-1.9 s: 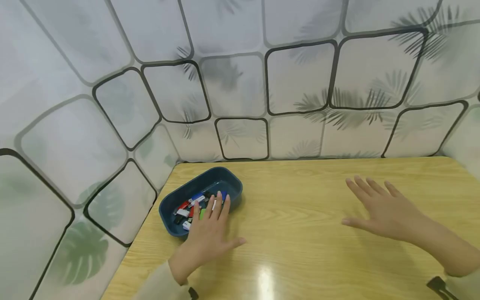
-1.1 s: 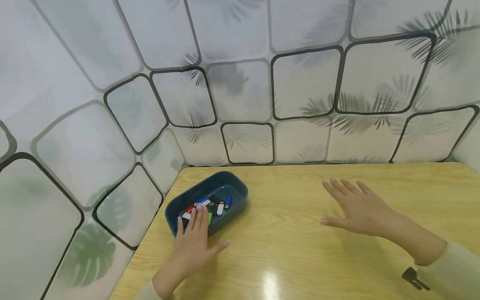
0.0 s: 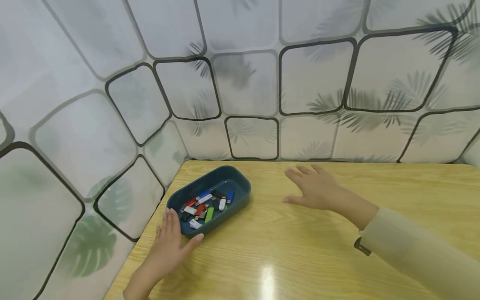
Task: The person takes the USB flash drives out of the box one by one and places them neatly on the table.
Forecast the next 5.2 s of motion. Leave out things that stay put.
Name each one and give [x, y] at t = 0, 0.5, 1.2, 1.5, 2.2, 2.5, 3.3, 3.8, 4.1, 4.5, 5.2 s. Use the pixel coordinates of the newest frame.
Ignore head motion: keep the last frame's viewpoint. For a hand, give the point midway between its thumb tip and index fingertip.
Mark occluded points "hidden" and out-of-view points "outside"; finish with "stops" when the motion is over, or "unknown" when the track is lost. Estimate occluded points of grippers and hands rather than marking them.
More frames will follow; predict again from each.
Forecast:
dark blue plastic box: [209, 201] [209, 201] [209, 201] [209, 201] [212, 201] [217, 202] [231, 204] [242, 203] [247, 205] [258, 208] [273, 210]
left hand: [187, 221] [175, 222] [183, 237] [184, 230] [182, 228] [186, 228] [197, 228] [207, 228] [211, 228] [219, 229] [231, 228]
right hand: [284, 185] [268, 181] [250, 184] [251, 187] [254, 185] [259, 186] [276, 195] [288, 199] [293, 201] [302, 205] [319, 217]

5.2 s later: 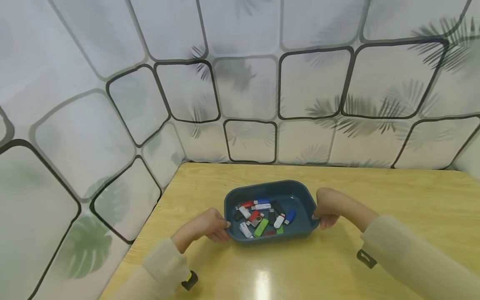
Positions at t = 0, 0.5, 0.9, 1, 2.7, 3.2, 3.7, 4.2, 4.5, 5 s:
dark blue plastic box: [271, 212] [288, 215] [302, 220] [305, 221] [320, 225] stops
left hand: [229, 230] [244, 230] [255, 232] [256, 232] [268, 234] stops
right hand: [316, 220] [337, 229] [354, 237] [356, 238] unknown

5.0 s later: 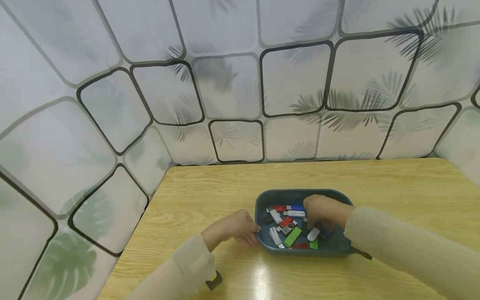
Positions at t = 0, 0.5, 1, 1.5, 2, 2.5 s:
white rounded USB drive: [313, 234] [322, 238] [323, 238] [313, 228] [312, 230] [310, 217]
right hand: [310, 222] [312, 227] [310, 227] [302, 223] [303, 224] [302, 211]

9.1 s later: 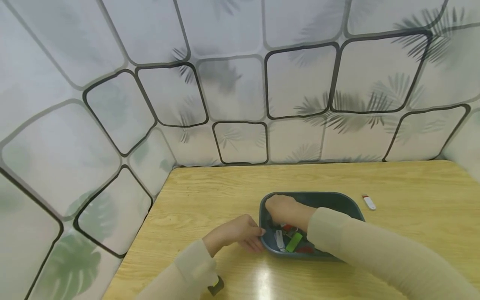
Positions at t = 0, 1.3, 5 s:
right hand: [273, 220] [281, 213] unknown

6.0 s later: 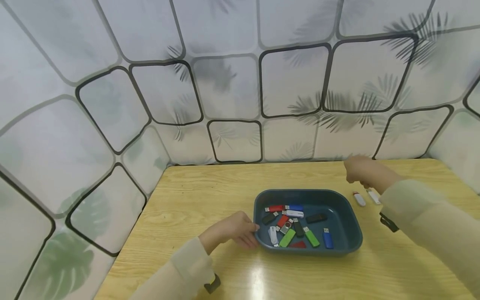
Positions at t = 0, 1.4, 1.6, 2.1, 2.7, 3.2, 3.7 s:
white long USB drive: [295, 213] [295, 213] [295, 213] [296, 212] [297, 210] [298, 208] [302, 201]

